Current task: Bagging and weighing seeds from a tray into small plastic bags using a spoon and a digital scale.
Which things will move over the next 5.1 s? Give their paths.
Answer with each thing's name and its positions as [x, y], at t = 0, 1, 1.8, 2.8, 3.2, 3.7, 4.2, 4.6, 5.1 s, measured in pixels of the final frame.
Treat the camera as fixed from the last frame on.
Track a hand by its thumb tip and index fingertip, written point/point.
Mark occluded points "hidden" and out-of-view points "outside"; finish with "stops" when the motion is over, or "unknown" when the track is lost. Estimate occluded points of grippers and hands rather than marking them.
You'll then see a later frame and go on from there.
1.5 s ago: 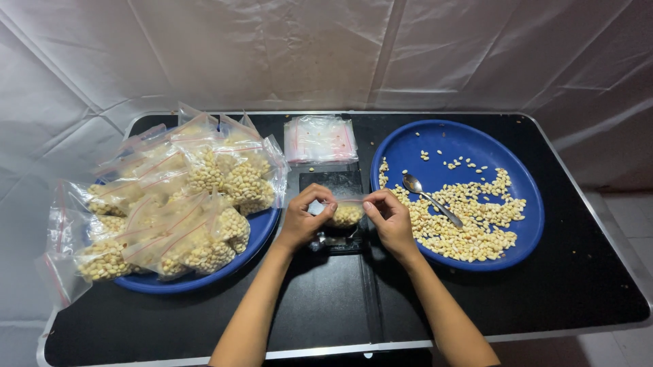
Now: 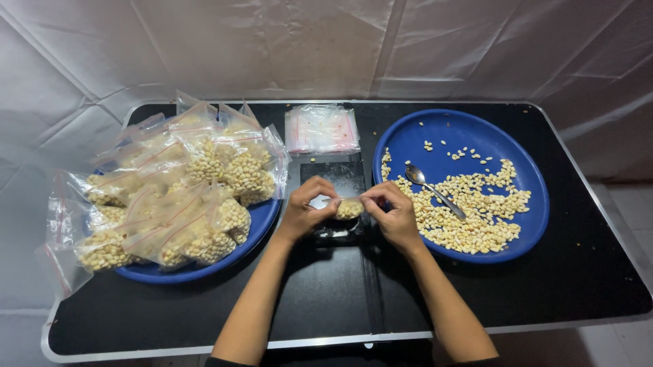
zip bag full of seeds: [347, 207] [345, 203] [346, 190] [71, 202] [92, 196] stops
left hand: [341, 201]/[337, 199] [339, 192]/[336, 184] [340, 182]/[329, 167] [97, 207]/[54, 215] [107, 195]/[44, 202] [75, 198]/[41, 188] [276, 166]/[273, 168] [319, 128]/[305, 113] [303, 121]/[293, 101]
right hand: [362, 198]/[362, 196] [372, 188]/[372, 184] [353, 207]/[357, 188] [357, 199]/[356, 192] [356, 202]/[355, 198] [360, 206]/[359, 203] [364, 195]/[367, 197] [364, 198]/[370, 201] [362, 200]/[366, 202]

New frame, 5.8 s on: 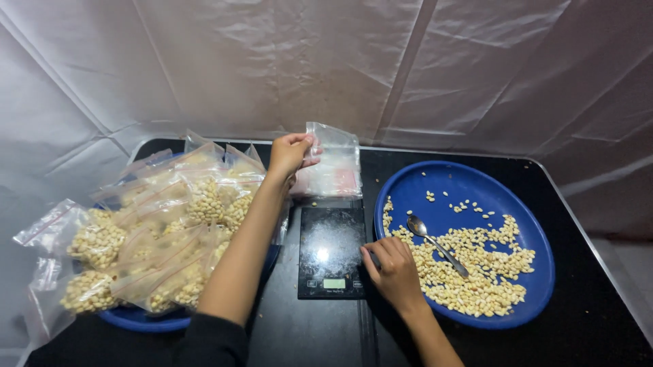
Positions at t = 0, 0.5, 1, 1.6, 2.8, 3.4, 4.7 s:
clear zip bag with red seal: [331, 151] [336, 160] [336, 153] [319, 144] [334, 174] [338, 176] [345, 173]
left hand: [312, 138]/[314, 137] [324, 169]/[313, 167] [341, 184]/[334, 189] [338, 180]/[329, 180] [298, 159]/[296, 159] [306, 169]/[307, 154] [310, 157]/[313, 168]
right hand: [363, 253]/[366, 249] [351, 198]/[351, 196] [334, 180]/[338, 173] [341, 174]/[341, 173] [361, 174]/[370, 158] [374, 167]/[373, 158] [383, 169]/[398, 136]

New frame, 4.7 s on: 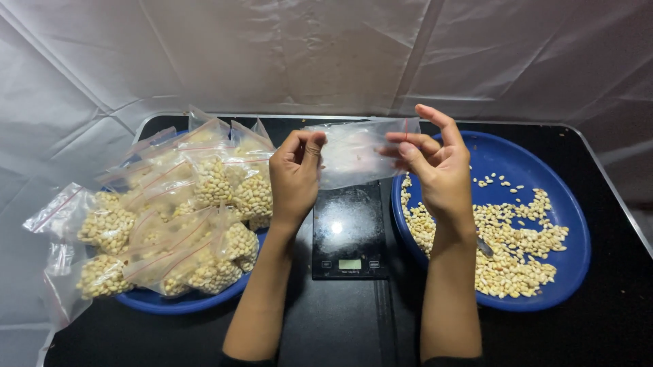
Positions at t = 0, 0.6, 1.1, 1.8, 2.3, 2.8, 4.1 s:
clear zip bag with red seal: [360, 151] [358, 150] [363, 150] [363, 158] [374, 144] [381, 145] [372, 150]
left hand: [321, 133]/[325, 145] [342, 157]/[333, 159] [338, 147]/[336, 166] [322, 139]/[319, 143] [338, 154]/[336, 162] [340, 156]/[339, 168] [332, 147]/[326, 148]
right hand: [404, 144]/[421, 106] [407, 148]/[425, 107] [413, 139]/[424, 107] [409, 147]/[415, 115] [426, 139]/[435, 112] [429, 138]/[439, 112] [423, 139]/[433, 113]

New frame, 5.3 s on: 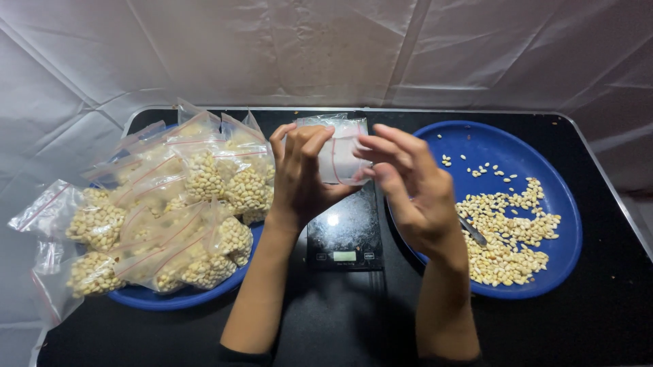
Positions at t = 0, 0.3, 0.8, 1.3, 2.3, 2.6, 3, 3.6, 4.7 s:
clear zip bag with red seal: [339, 156] [346, 183] [363, 193] [347, 170] [336, 158] [338, 160] [333, 161] [340, 163] [348, 169]
metal spoon: [466, 226] [466, 226] [466, 226] [466, 226] [450, 204] [489, 169] [461, 166] [436, 187] [466, 234]
left hand: [368, 174]/[332, 129] [375, 188]/[334, 157] [364, 203]/[355, 180] [378, 185]/[340, 144] [362, 164]/[327, 129] [364, 168]/[328, 128] [362, 169]/[326, 127] [367, 177]/[335, 128] [366, 190]/[349, 135]
right hand: [379, 168]/[376, 127] [371, 181]/[389, 135] [375, 179]/[366, 161] [477, 179]/[483, 154] [461, 216]/[460, 214] [500, 178]/[498, 177] [469, 177]/[464, 172] [445, 189]/[440, 187] [465, 237]/[457, 230]

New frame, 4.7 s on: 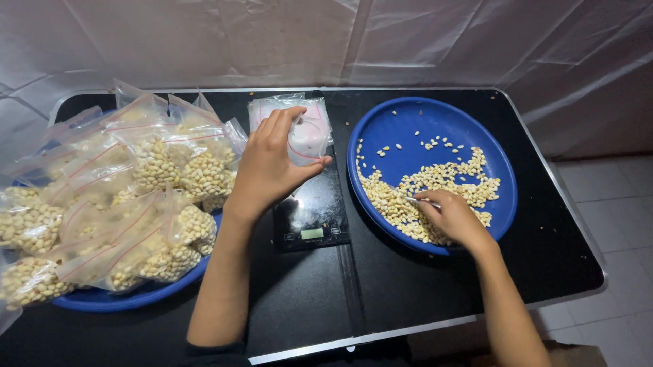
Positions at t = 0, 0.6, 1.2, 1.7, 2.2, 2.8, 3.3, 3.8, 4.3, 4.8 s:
clear zip bag with red seal: [307, 144] [313, 141] [322, 153] [329, 157] [331, 152] [325, 164] [310, 187] [306, 190] [308, 189] [319, 182]
metal spoon: [421, 202] [416, 181] [426, 170] [399, 137] [354, 154] [432, 142] [458, 160] [453, 178] stops
left hand: [326, 164]/[306, 109] [333, 162]/[308, 108] [333, 173]/[319, 129] [341, 181]/[325, 133] [352, 164]/[323, 133] [345, 169]/[316, 142] [337, 204]/[301, 152] [342, 219]/[283, 157] [345, 229]/[283, 163] [342, 225]/[283, 163]
right hand: [420, 205]/[413, 199] [432, 176]/[418, 176] [457, 160]/[442, 162] [431, 121]/[411, 125] [354, 155]/[342, 152] [464, 142]/[443, 145] [486, 157]/[471, 158] [474, 172]/[461, 172] stops

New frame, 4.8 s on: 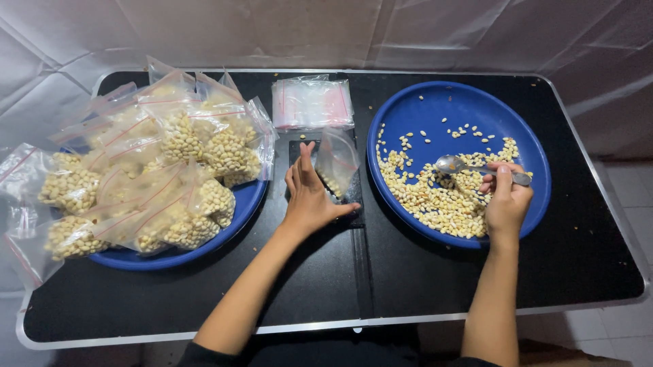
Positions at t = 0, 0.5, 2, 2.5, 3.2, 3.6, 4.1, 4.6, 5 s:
clear zip bag with red seal: [337, 164] [371, 149] [309, 151] [313, 152] [314, 151] [317, 151] stops
metal spoon: [481, 169] [471, 169] [421, 196] [422, 189] [416, 185] [418, 191] stops
left hand: [358, 209]/[302, 143] [387, 177]/[351, 109] [325, 157]/[292, 119] [328, 156]/[296, 117] [330, 156]/[297, 117] stops
right hand: [504, 165]/[490, 166] [493, 165]/[480, 165] [418, 218]/[422, 213] [431, 213]/[430, 200] [418, 199]/[423, 190] [328, 239]/[327, 211] [329, 233]/[335, 202] [347, 225]/[357, 195] [358, 220]/[367, 191]

